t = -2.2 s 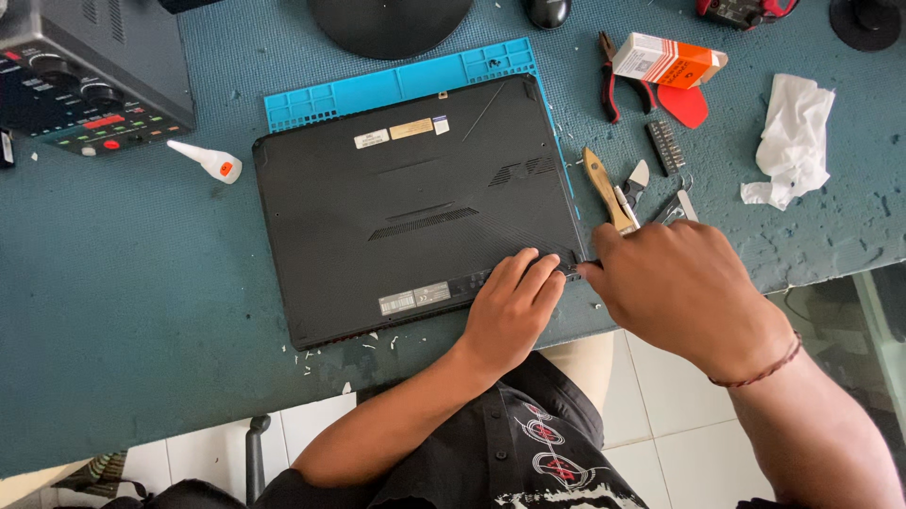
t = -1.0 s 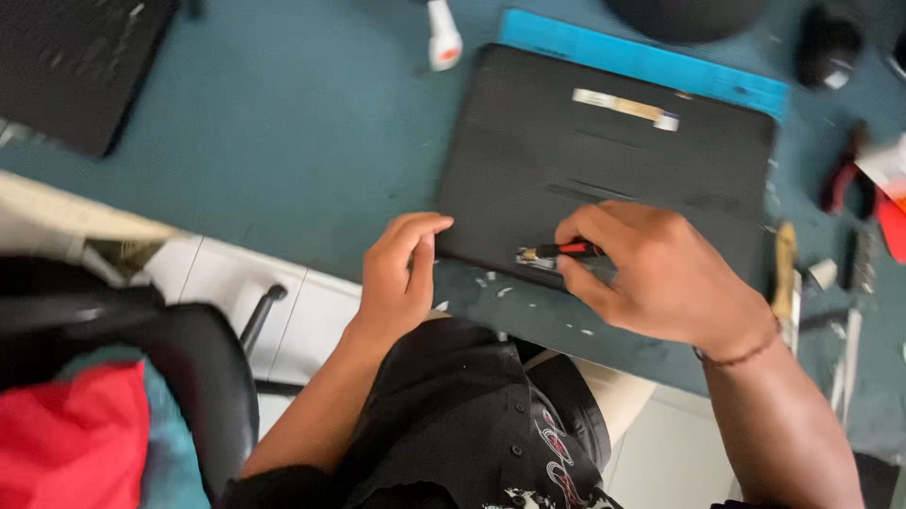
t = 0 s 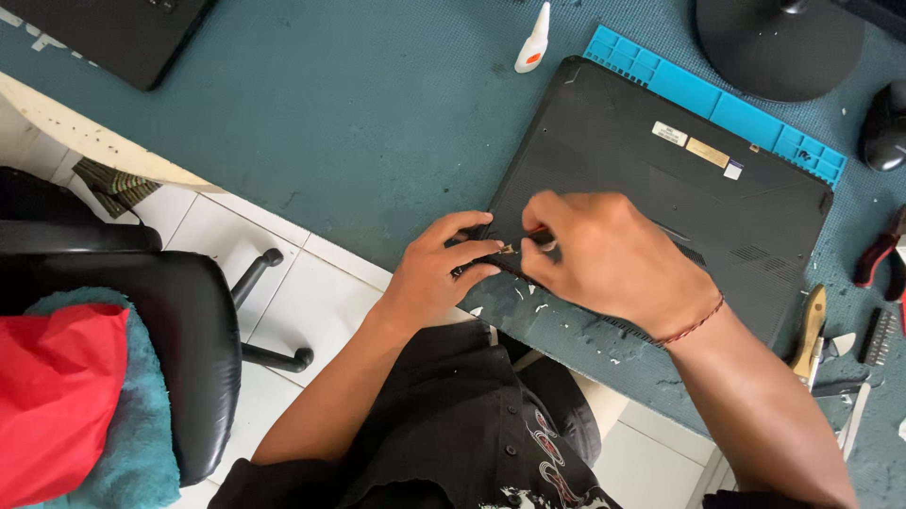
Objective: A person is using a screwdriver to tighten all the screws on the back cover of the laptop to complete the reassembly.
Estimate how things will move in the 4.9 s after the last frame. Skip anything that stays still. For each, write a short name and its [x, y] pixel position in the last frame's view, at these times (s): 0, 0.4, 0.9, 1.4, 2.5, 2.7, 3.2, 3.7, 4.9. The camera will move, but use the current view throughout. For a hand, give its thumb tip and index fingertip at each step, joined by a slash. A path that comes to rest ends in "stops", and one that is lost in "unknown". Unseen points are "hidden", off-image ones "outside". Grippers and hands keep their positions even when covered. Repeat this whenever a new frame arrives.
black and red screwdriver: [539, 238] [511, 246] [561, 249] [711, 337] [720, 409] [721, 410] [756, 389] [803, 376] [754, 358]
left hand: [499, 270]/[502, 246] [501, 267]/[502, 244] [501, 271]/[503, 248] [646, 338]/[655, 309] [661, 369]/[664, 372] [657, 371]/[654, 374] [675, 353]/[680, 354] [673, 378]/[707, 329] [662, 346]/[686, 330]
right hand: [523, 238]/[538, 231] [520, 247]/[533, 243] [549, 251]/[556, 246] [714, 331]/[718, 332] [741, 411]/[737, 413] [743, 411]/[737, 412] [758, 396]/[791, 392] [795, 378]/[838, 352] [732, 363]/[757, 349]

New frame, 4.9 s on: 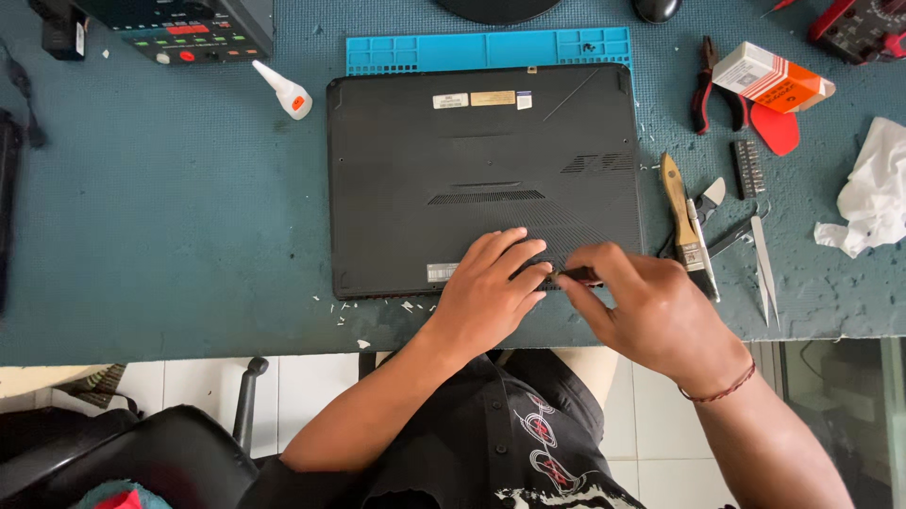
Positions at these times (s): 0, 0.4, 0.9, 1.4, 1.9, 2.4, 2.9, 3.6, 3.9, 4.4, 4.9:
black and red screwdriver: [579, 274] [566, 282] [565, 283] [569, 275] [561, 280] [566, 283] [567, 280] [560, 283] stops
left hand: [539, 291]/[543, 269] [531, 278]/[528, 289] stops
right hand: [565, 288]/[576, 265] [534, 285]/[600, 284] [573, 290]/[601, 282] [566, 283]/[602, 272] [556, 282]/[623, 282] [578, 296]/[595, 285] [564, 288]/[614, 278] [565, 290]/[595, 286] [575, 292]/[594, 280] [570, 299]/[608, 290] [552, 295]/[593, 283]

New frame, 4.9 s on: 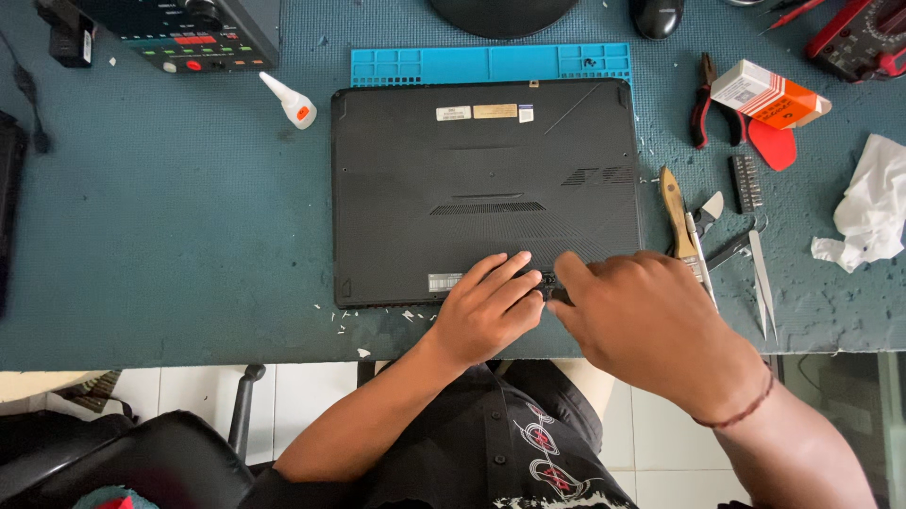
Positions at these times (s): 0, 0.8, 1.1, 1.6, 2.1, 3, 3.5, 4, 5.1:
black and red screwdriver: [561, 296] [629, 281] [632, 253] [606, 84] [633, 47] [605, 70] [530, 277] [513, 299] [500, 257]
left hand: [537, 293]/[531, 303] [541, 291]/[546, 297] [536, 284]/[543, 298] [545, 249]/[538, 255] [568, 75]/[561, 71] [565, 78]/[570, 66] [488, 267]/[487, 254] [459, 293]/[461, 284] [405, 258]/[396, 247]
right hand: [552, 305]/[593, 294] [620, 291]/[639, 275] [624, 262]/[633, 246] [623, 95]/[618, 76] [637, 54]/[642, 38] [619, 72]/[602, 77] [525, 289]/[526, 277] [502, 307]/[505, 293] [508, 263]/[511, 253]

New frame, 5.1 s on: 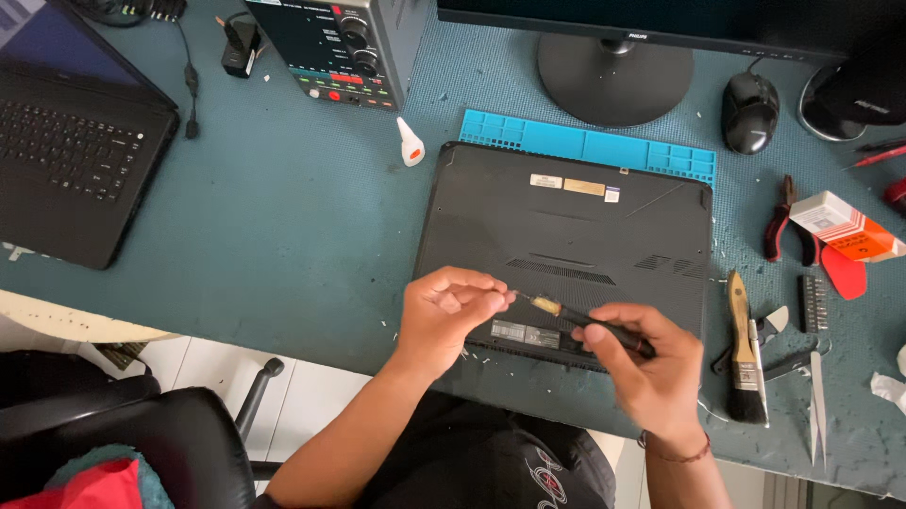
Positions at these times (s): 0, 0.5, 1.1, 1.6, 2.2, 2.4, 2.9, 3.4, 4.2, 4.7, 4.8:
black and red screwdriver: [583, 321] [583, 332] [560, 291] [477, 115] [442, 99] [441, 98] [439, 101] [439, 101] [439, 124] [437, 132] [437, 132]
left hand: [498, 302]/[493, 290] [511, 319]/[499, 305] [488, 299]/[481, 275] [454, 183]/[436, 152] [446, 183]/[423, 150] [448, 181]/[428, 150] stops
right hand: [591, 329]/[594, 320] [590, 344]/[596, 332] [575, 301]/[588, 293] [479, 110]/[486, 66] [435, 97]/[428, 57] [434, 102]/[423, 63] [432, 109]/[419, 73] [428, 104]/[435, 83] [447, 123]/[456, 100] [443, 108]/[456, 91] [442, 120]/[451, 88]

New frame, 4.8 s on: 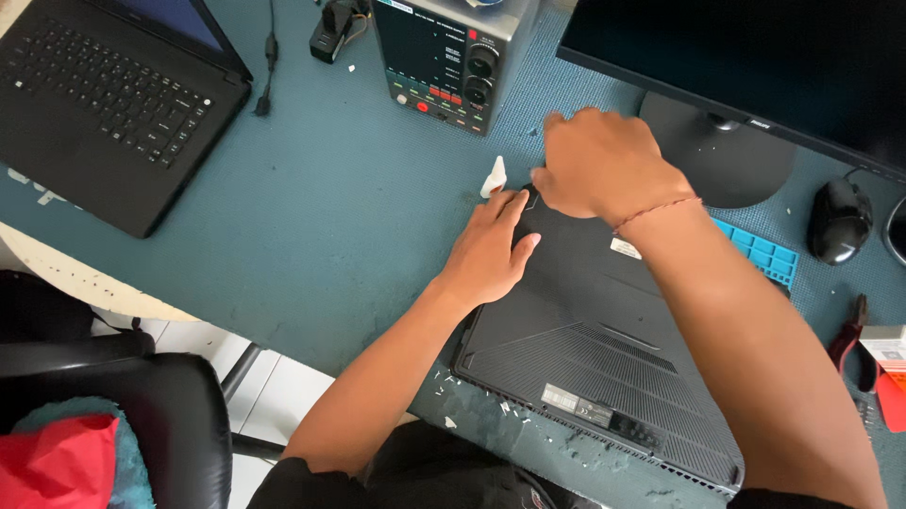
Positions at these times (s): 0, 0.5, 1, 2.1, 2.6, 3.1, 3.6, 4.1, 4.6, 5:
black and red screwdriver: [538, 179] [536, 179] hidden [538, 175] [538, 175] [537, 174] [579, 203] [629, 238] [690, 281] [670, 397]
left hand: [533, 235]/[525, 193] [535, 236]/[525, 192] [534, 234]/[525, 191] [534, 234]/[526, 191] [533, 234]/[524, 192] [532, 233]/[525, 191] [534, 234]/[524, 192] [535, 236]/[525, 193] [610, 280]/[614, 252] [620, 375]/[630, 375]
right hand: [551, 171]/[564, 137] [564, 153]/[568, 145] [554, 170]/[564, 132] [563, 164]/[558, 139] [564, 156]/[564, 151] [563, 174]/[561, 152] [558, 161]/[564, 149] [554, 157]/[561, 146] [695, 258]/[686, 324] [671, 398]/[658, 408]

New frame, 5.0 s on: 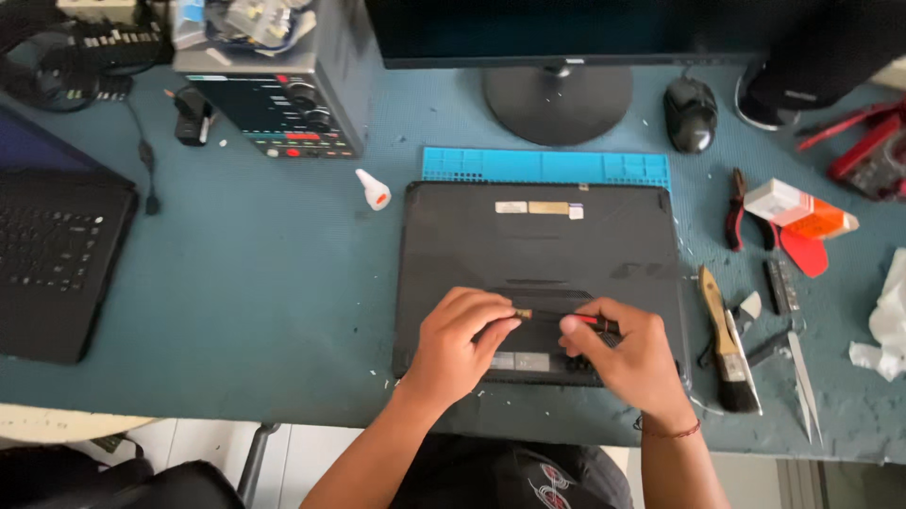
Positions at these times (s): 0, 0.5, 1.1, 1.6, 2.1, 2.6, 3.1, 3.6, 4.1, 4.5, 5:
black and red screwdriver: [569, 320] [590, 338] [590, 365] [600, 394] [607, 396] [595, 201] [525, 152] [503, 147] [499, 149] [490, 163] [482, 172]
left hand: [511, 316]/[518, 313] [511, 321]/[518, 322] [508, 335]/[506, 333] [514, 373]/[508, 359] [519, 369]/[505, 351] [513, 258]/[503, 212] [503, 245]/[488, 199] stops
right hand: [568, 320]/[563, 333] [594, 335]/[591, 335] [602, 370]/[599, 364] [613, 398]/[609, 390] [620, 406]/[621, 396] [598, 214]/[621, 198] [521, 155]/[528, 135] [499, 151]/[498, 134] [487, 150]/[496, 138] [492, 169]/[505, 140] [488, 163]/[496, 132]

